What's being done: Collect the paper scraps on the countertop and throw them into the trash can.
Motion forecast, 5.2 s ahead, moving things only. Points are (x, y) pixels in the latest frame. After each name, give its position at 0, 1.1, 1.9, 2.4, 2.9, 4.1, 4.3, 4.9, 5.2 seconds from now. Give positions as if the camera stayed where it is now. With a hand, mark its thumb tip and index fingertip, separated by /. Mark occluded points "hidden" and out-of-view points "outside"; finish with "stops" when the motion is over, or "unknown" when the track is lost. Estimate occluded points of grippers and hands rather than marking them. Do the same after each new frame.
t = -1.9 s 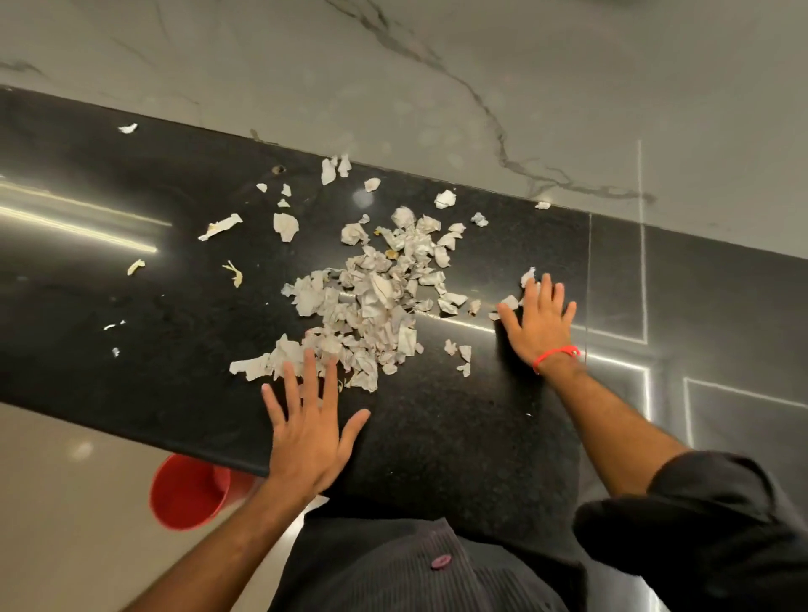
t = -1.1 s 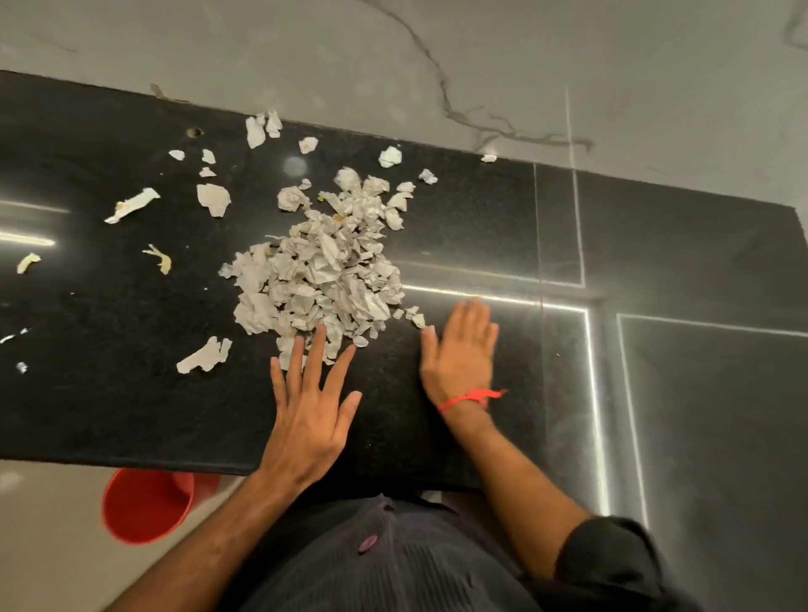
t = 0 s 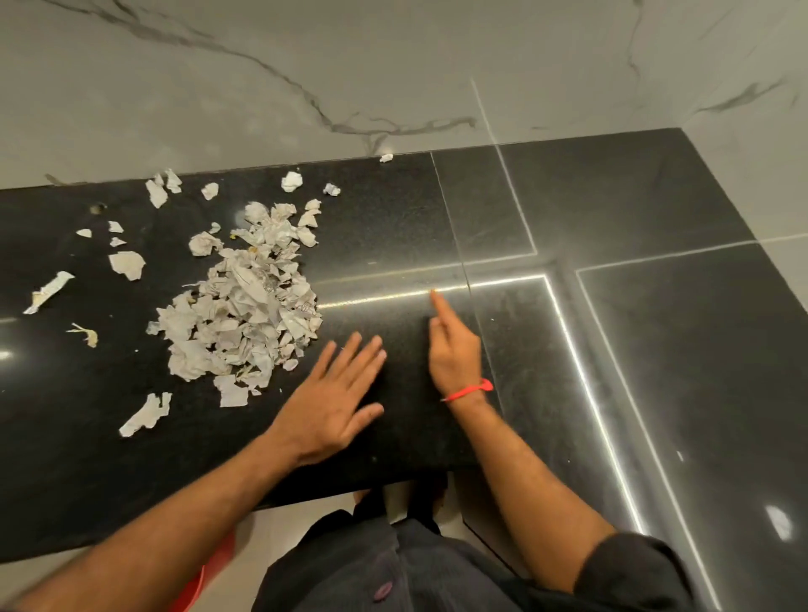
pile of white paper scraps: (242, 305) (258, 302) (228, 295) (244, 271) (224, 308) (212, 316) (215, 320) (202, 317) (200, 314)
left hand: (375, 407)/(373, 354) (365, 368)/(347, 326) (341, 281)/(330, 254) (363, 222)/(330, 194) (324, 281)/(287, 265) (197, 368)/(133, 368) (267, 413)/(177, 382) (220, 436)/(145, 411) (206, 388)/(131, 371)
right hand: (443, 324)/(447, 295) (393, 327)/(388, 295) (353, 292)/(339, 272) (387, 208)/(383, 189) (319, 211)/(313, 192) (249, 308)/(253, 277) (270, 336)/(272, 291) (297, 385)/(296, 304) (233, 363)/(225, 289)

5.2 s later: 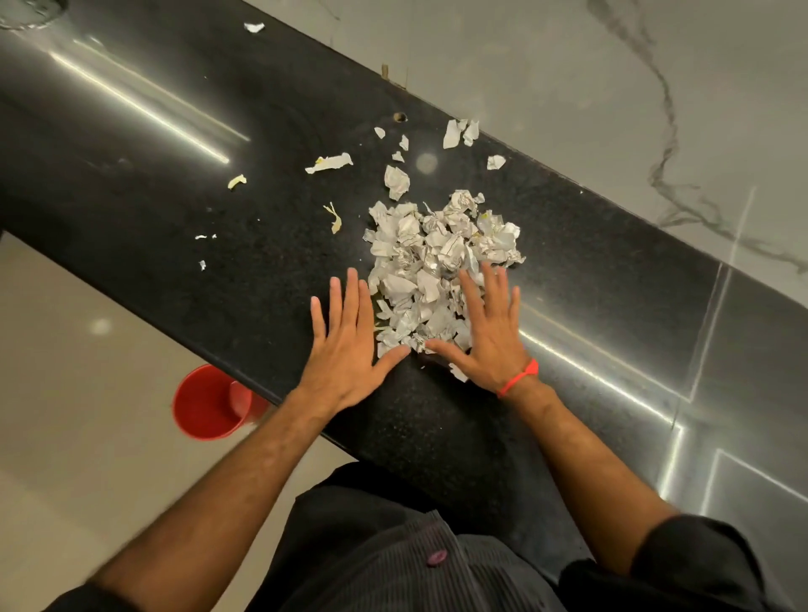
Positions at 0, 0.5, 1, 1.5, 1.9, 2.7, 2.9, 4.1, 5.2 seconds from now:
pile of white paper scraps: (432, 271) (394, 278) (367, 294) (367, 294) (372, 298) (372, 308) (375, 311) (370, 281) (325, 246)
left hand: (398, 338)/(355, 280) (337, 285)/(298, 251) (268, 255)/(257, 228) (251, 201)/(234, 177) (357, 195)/(352, 192) (403, 167)/(400, 139) (399, 185)/(400, 160) (362, 368)/(352, 308) (251, 102)/(229, 72)
right hand: (432, 334)/(469, 268) (395, 284)/(424, 232) (422, 228)/(441, 202) (437, 184)/(454, 156) (399, 208)/(404, 185) (408, 155)/(408, 136) (408, 179)/(407, 161) (356, 389)/(377, 314) (271, 139)/(282, 89)

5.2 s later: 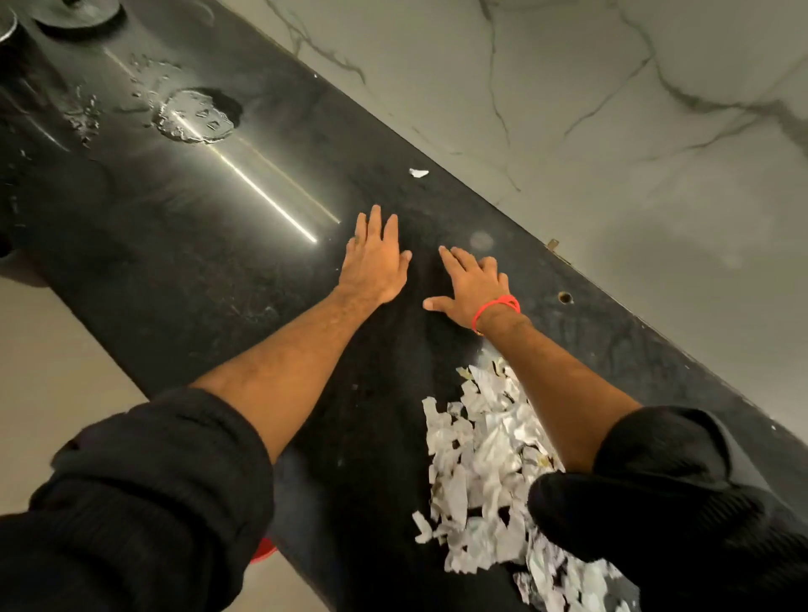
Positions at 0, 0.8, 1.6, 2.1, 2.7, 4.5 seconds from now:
pile of white paper scraps: (492, 473) (492, 473) (526, 511) (535, 509) (526, 461) (510, 438)
handful of white paper scraps: hidden hidden hidden hidden (497, 485) (549, 467)
left hand: (409, 255)/(391, 219) (435, 295)/(426, 268) (465, 478)/(457, 431) (487, 547)/(461, 482) (519, 545)/(501, 491) outside/(575, 538)
right hand: (426, 302)/(446, 248) (433, 305)/(448, 261) (602, 476)/(597, 443) (621, 564)/(622, 517) (549, 549)/(544, 499) outside/(617, 533)

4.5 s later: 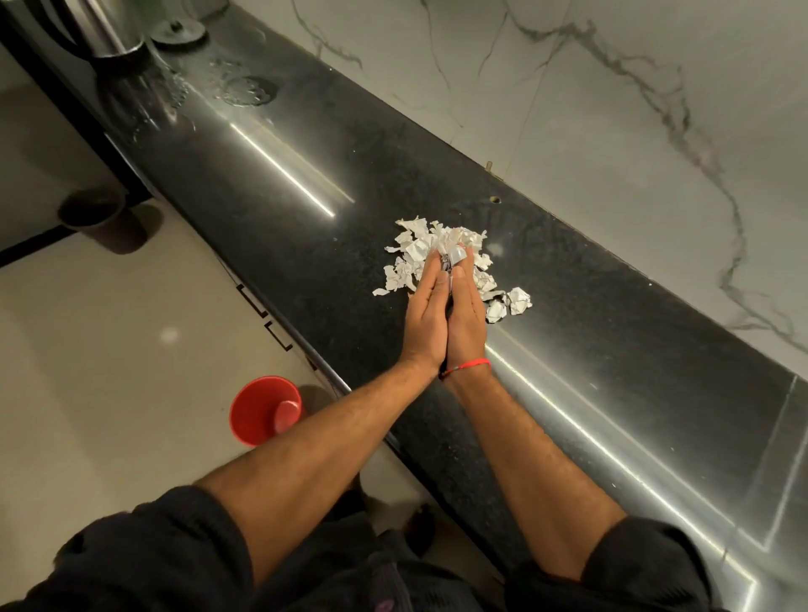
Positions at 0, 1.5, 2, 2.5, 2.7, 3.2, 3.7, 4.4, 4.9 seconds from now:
handful of white paper scraps: (448, 262) hidden (261, 405) (282, 419) (282, 419) (282, 419) (282, 419) (282, 419) hidden

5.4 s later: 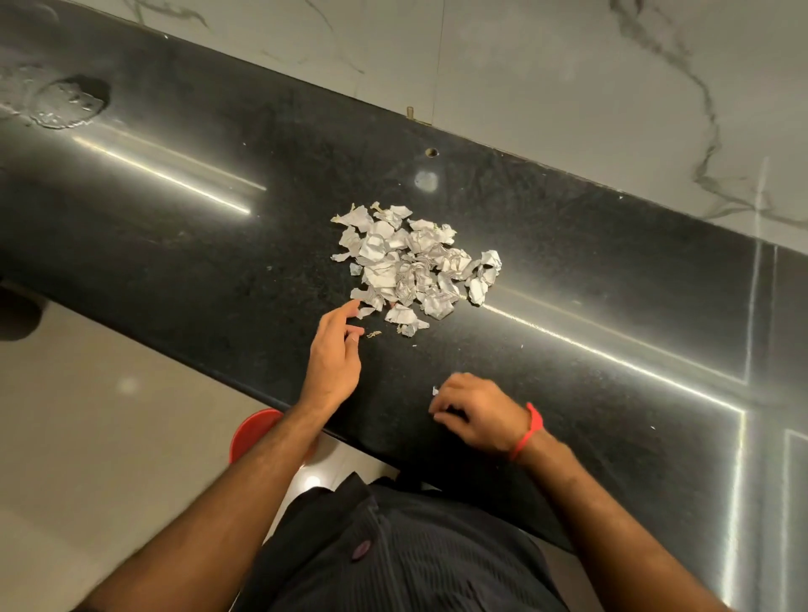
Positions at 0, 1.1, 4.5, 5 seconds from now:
handful of white paper scraps: hidden (403, 268) (276, 445) (276, 445)
left hand: (351, 333)/(356, 302) (391, 239)/(389, 226) (280, 484)/(279, 489) (246, 464)/(245, 462)
right hand: (439, 411)/(433, 408) (405, 243)/(405, 222) (262, 434)/(267, 439) (267, 449)/(258, 444)

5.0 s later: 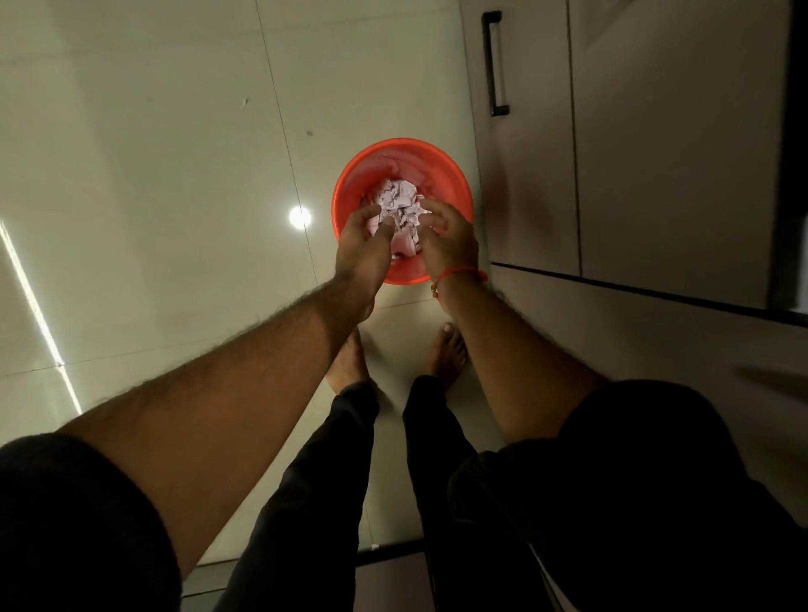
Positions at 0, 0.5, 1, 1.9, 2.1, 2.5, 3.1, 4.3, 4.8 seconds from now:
left hand: (386, 217)/(379, 207) (382, 230)/(400, 229) unknown
right hand: (426, 233)/(419, 207) (480, 276)/(461, 247) unknown

